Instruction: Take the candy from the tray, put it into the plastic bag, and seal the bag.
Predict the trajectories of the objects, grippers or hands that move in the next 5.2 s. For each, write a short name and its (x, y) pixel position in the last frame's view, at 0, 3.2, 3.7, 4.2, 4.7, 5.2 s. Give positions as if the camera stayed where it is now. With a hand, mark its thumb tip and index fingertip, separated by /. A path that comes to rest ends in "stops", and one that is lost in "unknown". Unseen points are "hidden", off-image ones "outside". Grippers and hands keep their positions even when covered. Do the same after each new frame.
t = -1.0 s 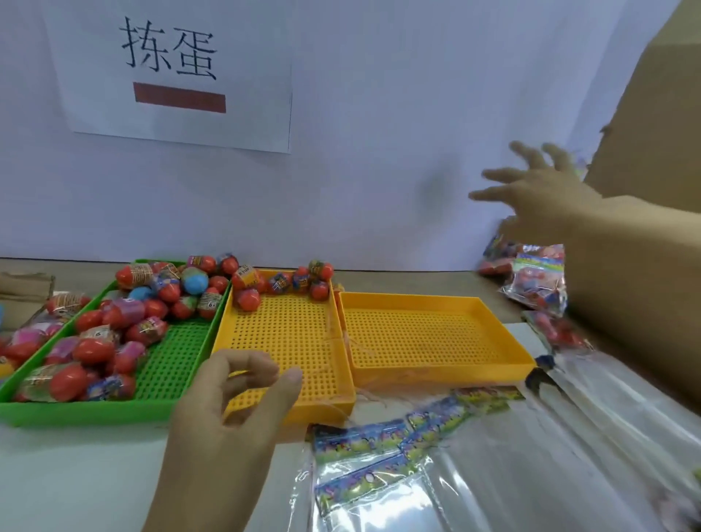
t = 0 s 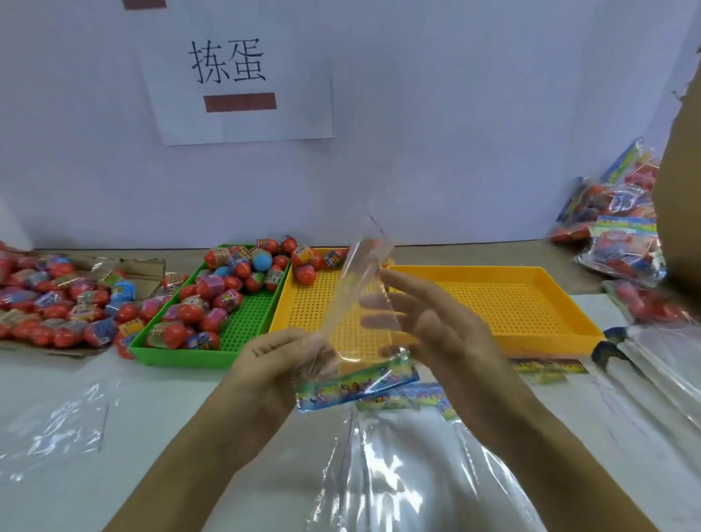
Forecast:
clear plastic bag with colorful header: (353, 329) (309, 415) (315, 422) (320, 430) (324, 437) (329, 428)
right hand: (396, 315)/(367, 278) (397, 341)/(413, 348) unknown

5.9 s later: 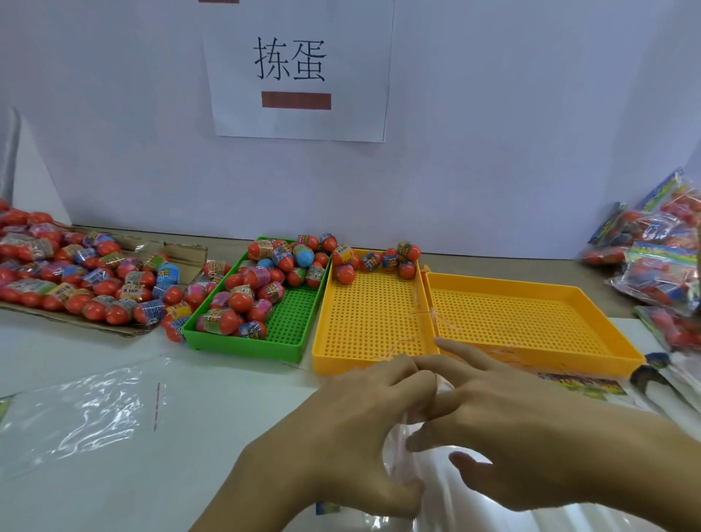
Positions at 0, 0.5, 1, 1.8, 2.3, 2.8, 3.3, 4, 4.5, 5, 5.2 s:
clear plastic bag with colorful header: (396, 444) (336, 346) (323, 303) (331, 326) (344, 342) (353, 355) (352, 441) (348, 455) stops
red egg candy with blue wrapper: (370, 261) (370, 261) (366, 265) (348, 267) (345, 278) (377, 306) (402, 408) (337, 459) hidden hidden hidden
red egg candy with dark blue wrapper: (390, 259) (390, 259) (388, 264) (357, 225) hidden hidden hidden hidden hidden hidden hidden
red egg candy with green wrapper: (409, 251) (409, 251) (406, 246) (399, 232) (409, 275) (436, 334) (460, 386) (419, 443) (365, 443) (352, 454) (347, 457)
left hand: (434, 477)/(427, 423) (359, 370)/(335, 328) (342, 346)/(310, 307) (363, 344)/(331, 306) outside/(347, 510) (372, 391)/(368, 349) (367, 480)/(367, 431) (376, 509)/(372, 439) (370, 501)/(374, 443) (363, 474)/(375, 443) (361, 473)/(374, 433)
right hand: (450, 459)/(389, 443) (429, 228)/(431, 242) (384, 265)/(374, 248) (357, 242)/(353, 208) (350, 299)/(350, 267) (376, 311)/(362, 294) (401, 410)/(380, 394) (375, 421)/(379, 435) (375, 450)/(383, 419) (398, 328)/(367, 332) (423, 248)/(405, 240)

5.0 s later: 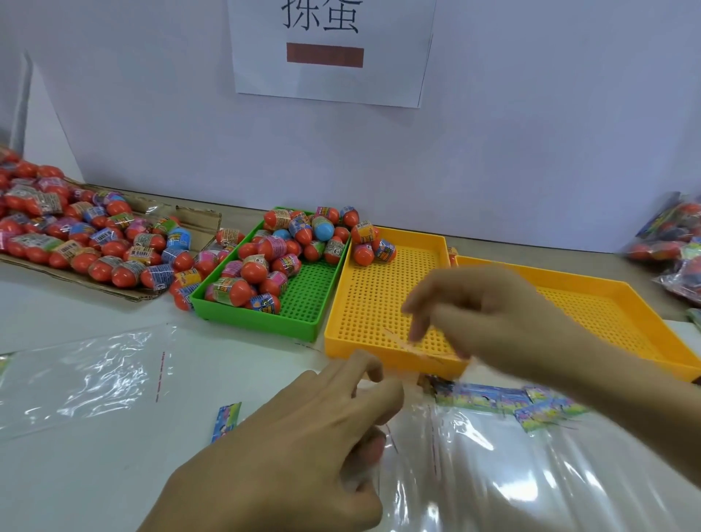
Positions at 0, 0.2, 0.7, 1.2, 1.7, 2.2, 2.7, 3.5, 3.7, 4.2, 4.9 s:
clear plastic bag with colorful header: (367, 455) (362, 452) (350, 452) (345, 441) (351, 450) (271, 479) (285, 452) (413, 301) (417, 327) (414, 352) (433, 368)
red egg candy with blue wrapper: hidden hidden hidden hidden hidden (243, 517) (260, 500) (443, 353) (450, 385) (427, 416) (448, 412)
red egg candy with dark blue wrapper: hidden hidden hidden hidden hidden (281, 479) (295, 458) (406, 327) (415, 354) (399, 375) (416, 384)
red egg candy with green wrapper: (370, 446) (362, 449) (344, 460) (346, 446) (331, 449) (316, 452) (319, 417) (396, 287) (419, 310) (401, 336) (418, 358)
red egg candy with orange wrapper: (453, 253) (449, 263) (436, 291) (418, 329) (367, 410) (335, 414) (338, 362) (391, 231) (407, 251) (408, 272) (439, 306)
left hand: (383, 471)/(399, 439) (380, 470)/(396, 427) (388, 475)/(363, 429) (380, 467)/(358, 404) (399, 489)/(392, 412) (322, 407)/(316, 417) (350, 368)/(342, 366) (404, 226)/(399, 218) (437, 248)/(406, 248) (429, 264)/(412, 266) (460, 325)/(449, 286)
right hand: (430, 311)/(396, 312) (457, 226)/(437, 216) (439, 253)/(459, 253) (403, 359)/(411, 308) (358, 415)/(374, 402) (352, 426)/(352, 428) (377, 389)/(365, 384) (441, 315)/(421, 322) (429, 341)/(420, 334) (402, 381)/(401, 363) (481, 327)/(466, 327)

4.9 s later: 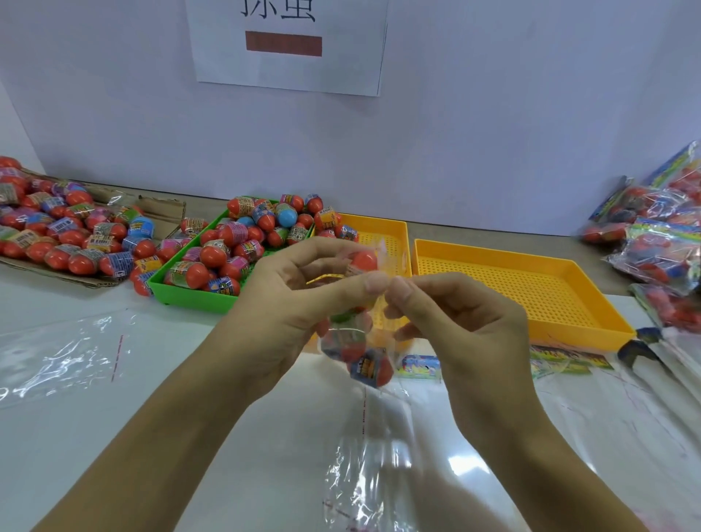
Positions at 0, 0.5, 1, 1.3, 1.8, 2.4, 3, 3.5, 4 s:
clear plastic bag with colorful header: (359, 329) (359, 314) (399, 336) (394, 331) (386, 321) (390, 316) (378, 320) (368, 314) (389, 312)
red egg candy with blue wrapper: (371, 367) (367, 354) (407, 384) (401, 381) (397, 371) (401, 371) (391, 372) (387, 367) (396, 356)
red egg candy with dark blue wrapper: (344, 344) (359, 356) (372, 366) (366, 369) (361, 360) (364, 356) (356, 354) (346, 360) (362, 331)
red egg candy with green wrapper: (346, 320) (346, 330) (385, 318) (364, 319) (358, 327) (366, 307) (370, 321) (354, 326) (375, 292)
red egg candy with orange wrapper: (361, 271) (379, 290) (400, 280) (401, 282) (396, 299) (395, 270) (407, 295) (387, 327) (414, 314)
left hand: (377, 286)/(378, 256) (357, 269)/(364, 264) (413, 345)/(390, 265) (411, 338)/(392, 273) (379, 274)/(387, 274) (403, 309)/(409, 265) (388, 288)/(401, 270) (382, 289)/(379, 263) (367, 278)/(388, 264)
right hand: (401, 289)/(393, 292) (383, 297)/(391, 286) (445, 266)/(435, 288) (439, 266)/(432, 287) (435, 255)/(422, 282) (444, 262)/(413, 287) (422, 272)/(411, 277) (392, 284)/(379, 286) (438, 265)/(424, 271)

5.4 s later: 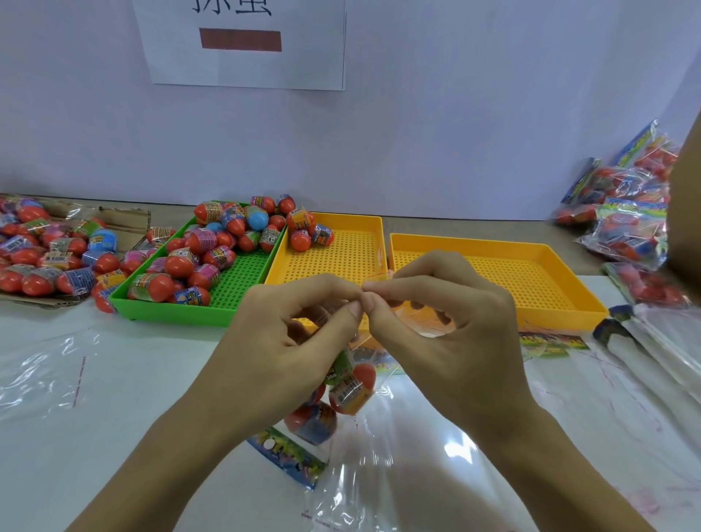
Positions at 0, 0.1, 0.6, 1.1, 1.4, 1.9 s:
clear plastic bag with colorful header: (326, 389) (327, 389) (330, 389) (291, 318) (284, 319) (291, 326)
red egg candy with blue wrapper: (312, 421) (311, 422) (311, 418) (295, 362) (279, 361) (284, 367)
red egg candy with dark blue wrapper: (313, 393) (308, 387) (284, 361) (261, 337) (254, 333) (266, 341)
red egg candy with green wrapper: (337, 364) (338, 367) (304, 329) (272, 293) (263, 294) (279, 304)
red egg candy with orange wrapper: (353, 388) (350, 389) (348, 384) (317, 319) (298, 325) (308, 333)
thin adhesive backing strip: hidden hidden (376, 294) (456, 241) (404, 285) (408, 316)
left hand: (364, 305)/(382, 304) (369, 309)/(382, 312) (372, 305)/(374, 306) (249, 219)/(270, 232) (241, 219)/(258, 228) (257, 227)/(276, 235)
right hand: (368, 295)/(364, 285) (369, 300)/(365, 297) (384, 292)/(383, 296) (492, 243)/(496, 252) (418, 284)/(412, 285) (425, 330)/(441, 342)

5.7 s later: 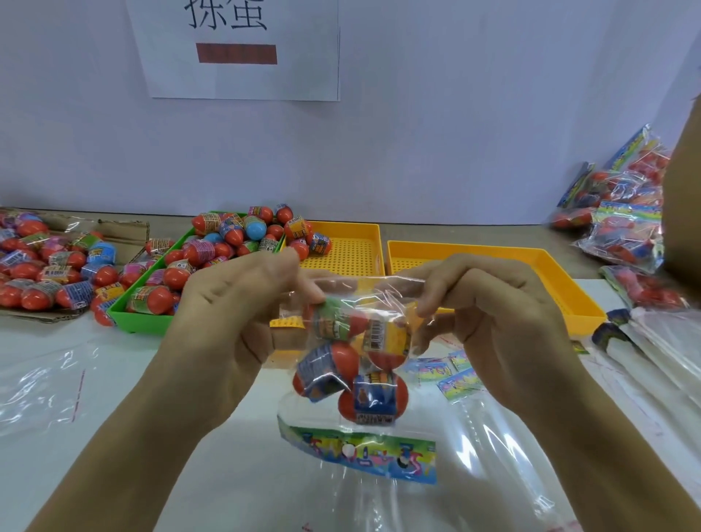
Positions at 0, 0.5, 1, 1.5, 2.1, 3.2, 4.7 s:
clear plastic bag with colorful header: (359, 373) (367, 390) (349, 270) (677, 86) hidden hidden hidden
red egg candy with blue wrapper: (373, 398) (387, 416) hidden hidden hidden hidden hidden
red egg candy with dark blue wrapper: (325, 370) (336, 389) hidden hidden hidden hidden hidden
red egg candy with green wrapper: (335, 321) (360, 330) hidden hidden hidden hidden hidden
red egg candy with orange wrapper: (387, 336) (401, 353) hidden hidden hidden hidden hidden
clear plastic bag with colorful header: hidden hidden (392, 415) (392, 415) (430, 397) (355, 310) (244, 314)
right hand: (443, 295)/(426, 321) (381, 308)/(360, 314) (379, 288)/(333, 265) (550, 157)/(527, 134) (430, 219)/(404, 230) (456, 224)/(407, 324) (267, 253)/(271, 212)

